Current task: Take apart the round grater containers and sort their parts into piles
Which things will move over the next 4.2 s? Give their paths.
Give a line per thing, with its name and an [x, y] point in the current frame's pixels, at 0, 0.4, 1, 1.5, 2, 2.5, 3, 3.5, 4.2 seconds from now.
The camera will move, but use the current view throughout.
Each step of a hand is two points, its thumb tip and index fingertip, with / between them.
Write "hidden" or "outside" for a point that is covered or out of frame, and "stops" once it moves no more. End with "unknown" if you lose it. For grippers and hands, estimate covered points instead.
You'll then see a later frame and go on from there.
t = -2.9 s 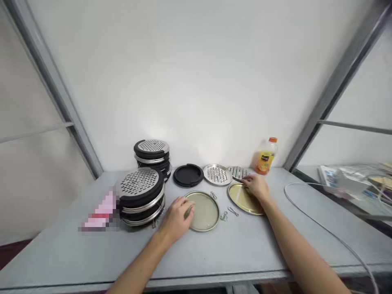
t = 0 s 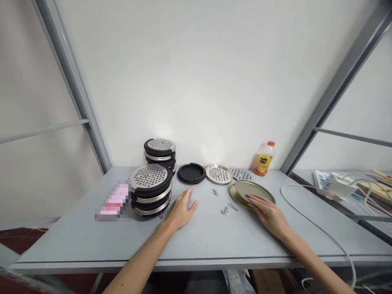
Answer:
left hand: [195, 201]/[194, 188] [194, 200]/[196, 192] [194, 203]/[198, 199] [197, 204]/[200, 200] [202, 205]/[204, 202] [200, 206]/[203, 205] [202, 207]/[204, 205] [199, 200]/[201, 188] [159, 192]/[157, 167]
right hand: [253, 205]/[245, 200] [244, 205]/[238, 199] [244, 189]/[239, 187] [205, 185]/[200, 176] [206, 185]/[199, 176] [217, 182]/[215, 182] [216, 181]/[213, 182] [214, 181]/[211, 181] [212, 184]/[210, 180]

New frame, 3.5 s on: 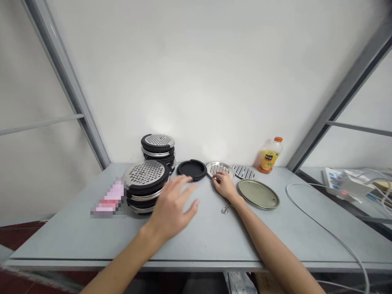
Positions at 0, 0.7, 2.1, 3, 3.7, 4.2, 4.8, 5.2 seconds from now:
round silver tin with perforated lid: [145, 173] [148, 174] [199, 193] [194, 194] [195, 194] [199, 187] [199, 189] [204, 191]
round black plastic holder: [147, 179] [152, 179] [203, 197] [197, 197] [197, 197] [201, 189] [204, 189] [209, 192]
left hand: [196, 201]/[198, 188] [154, 190]/[153, 165] [210, 218]/[207, 194] [203, 211]/[199, 192] [201, 206]/[194, 187] [195, 195]/[193, 183] [196, 196]/[197, 189] [202, 203]/[199, 193]
right hand: [214, 179]/[212, 179] [212, 182]/[211, 178] [212, 181]/[212, 175] [204, 209]/[199, 197] [214, 200]/[205, 194] [212, 192]/[207, 183] [214, 191]/[210, 181] [219, 189]/[214, 179]

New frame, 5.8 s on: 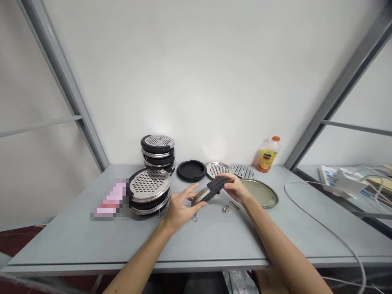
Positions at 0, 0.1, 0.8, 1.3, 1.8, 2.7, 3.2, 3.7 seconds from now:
round silver tin with perforated lid: [207, 190] [208, 191] [204, 189] [208, 188] [200, 176] [200, 179] [206, 182] [205, 179]
round black plastic holder: [212, 189] [213, 190] [211, 192] [216, 189] [216, 176] [200, 197] stops
left hand: [205, 203]/[199, 184] [205, 203]/[199, 186] [200, 201]/[196, 206] [205, 205]/[201, 207] [188, 194]/[190, 182] [192, 194]/[197, 182] [192, 192]/[192, 178] [204, 178]/[192, 166]
right hand: [223, 186]/[218, 176] [223, 186]/[219, 176] [222, 181]/[218, 175] [226, 176]/[220, 171] [228, 173]/[226, 167] [215, 179]/[214, 168] [213, 186]/[212, 178] [209, 186]/[209, 176]

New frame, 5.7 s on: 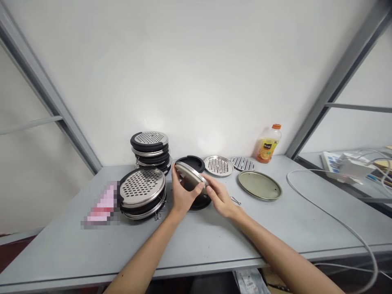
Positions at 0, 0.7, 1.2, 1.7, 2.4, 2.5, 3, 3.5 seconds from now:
round silver tin with perforated lid: [191, 177] [196, 181] [197, 182] [204, 173] [212, 172] [209, 173] [201, 179] [199, 176]
left hand: [202, 183]/[177, 162] [210, 190]/[186, 162] [212, 188]/[187, 164] [207, 187]/[190, 165] [195, 184]/[199, 171] [194, 184]/[201, 172] [194, 186]/[208, 178] [203, 183]/[180, 166]
right hand: [207, 188]/[198, 175] [209, 182]/[200, 175] [211, 180]/[202, 173] unknown

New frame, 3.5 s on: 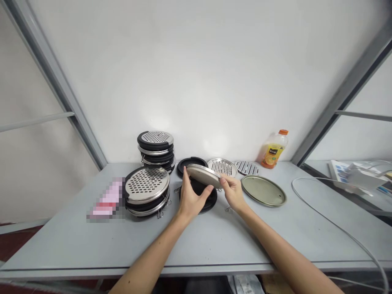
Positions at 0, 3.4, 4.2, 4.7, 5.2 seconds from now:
round silver tin with perforated lid: [204, 176] [201, 182] [203, 182] [199, 180] [196, 179]
left hand: [207, 184]/[185, 166] [214, 194]/[186, 163] [215, 193]/[190, 165] [211, 188]/[185, 164] unknown
right hand: [219, 178]/[210, 174] [220, 182]/[207, 178] [215, 184]/[207, 179] [216, 179]/[205, 176] [210, 188]/[199, 184]

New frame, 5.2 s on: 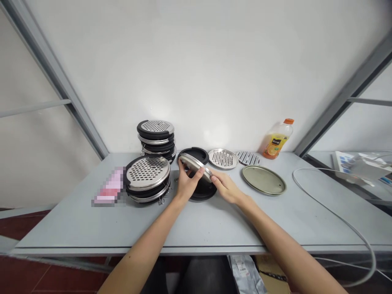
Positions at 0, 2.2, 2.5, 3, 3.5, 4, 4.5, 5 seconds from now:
round silver tin with perforated lid: [196, 167] [203, 169] [204, 170] [204, 168] [203, 168] [198, 165] stops
right hand: [210, 177]/[199, 172] [214, 174]/[204, 164] [214, 171]/[204, 169] [214, 170]/[207, 174] [219, 171]/[210, 158] [214, 177]/[205, 164] [212, 177]/[205, 162] [213, 172]/[203, 161]

